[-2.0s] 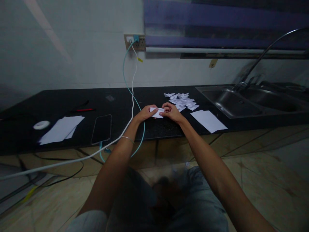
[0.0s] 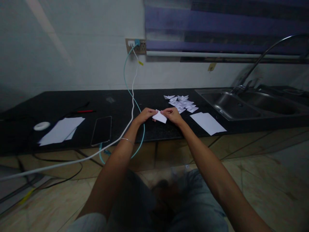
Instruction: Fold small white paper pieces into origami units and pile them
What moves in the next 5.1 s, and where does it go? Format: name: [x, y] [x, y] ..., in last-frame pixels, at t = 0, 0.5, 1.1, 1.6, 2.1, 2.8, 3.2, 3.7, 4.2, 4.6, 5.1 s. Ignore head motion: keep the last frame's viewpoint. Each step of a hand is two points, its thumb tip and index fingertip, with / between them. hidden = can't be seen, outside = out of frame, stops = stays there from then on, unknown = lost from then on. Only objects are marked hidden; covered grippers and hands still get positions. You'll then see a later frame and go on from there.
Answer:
left hand: [158, 112]/[158, 117] [159, 109]/[153, 118] [155, 112]/[158, 109] [156, 114]/[158, 110] [158, 112]/[158, 111] [158, 110]/[158, 112] [158, 112]/[159, 111] [160, 113]/[160, 113] [160, 113]/[161, 113] [160, 114]/[160, 115] [159, 112]/[159, 116]

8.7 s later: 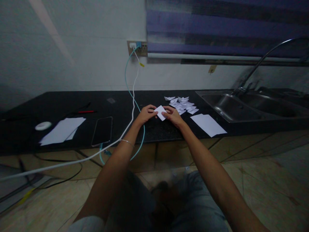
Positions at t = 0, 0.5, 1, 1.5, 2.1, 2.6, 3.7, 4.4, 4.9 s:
right hand: [163, 113]/[161, 108] [162, 113]/[161, 108] [163, 112]/[162, 110] [162, 116]/[158, 114] [161, 118]/[155, 115] [161, 117]/[154, 115] [159, 118]/[154, 116] [160, 119]/[154, 117] [161, 114]/[161, 118]

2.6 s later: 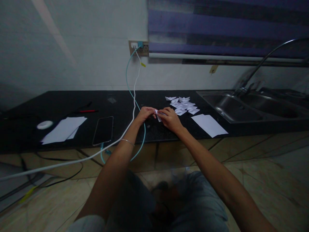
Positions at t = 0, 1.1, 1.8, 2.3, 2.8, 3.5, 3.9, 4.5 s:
left hand: [156, 111]/[158, 112] [155, 111]/[157, 111] [156, 111]/[157, 112] [158, 113]/[158, 113] [160, 114]/[160, 115] [161, 114]/[161, 114] [161, 114]/[160, 119] [162, 115]/[162, 118]
right hand: [161, 117]/[155, 115] [160, 118]/[155, 116] [161, 119]/[155, 117] [162, 114]/[162, 118] stops

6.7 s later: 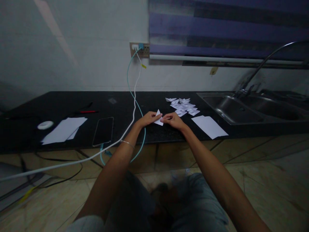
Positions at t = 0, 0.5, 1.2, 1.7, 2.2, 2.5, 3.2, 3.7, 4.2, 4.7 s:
left hand: [162, 114]/[159, 121] [158, 108]/[158, 120] [160, 110]/[162, 115] [160, 111]/[160, 118] stops

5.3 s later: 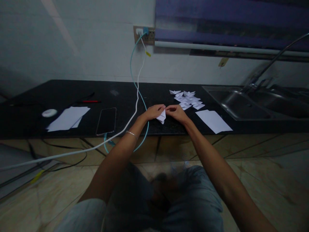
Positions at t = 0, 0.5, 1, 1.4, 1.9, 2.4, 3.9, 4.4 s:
small white folded paper: [162, 116] [161, 116] [167, 113] [166, 113] [164, 108] [169, 109] [166, 112] [166, 112]
left hand: [165, 108]/[164, 112] [164, 107]/[164, 110] [164, 107]/[167, 110] [167, 109]/[166, 112] [164, 104]/[165, 108] [166, 107]/[162, 112] [164, 112]/[159, 115] [164, 112]/[158, 115]
right hand: [166, 112]/[164, 112] [164, 111]/[163, 112] [168, 109]/[167, 107] [168, 109]/[166, 108] [167, 109]/[166, 109] [170, 105]/[171, 102] stops

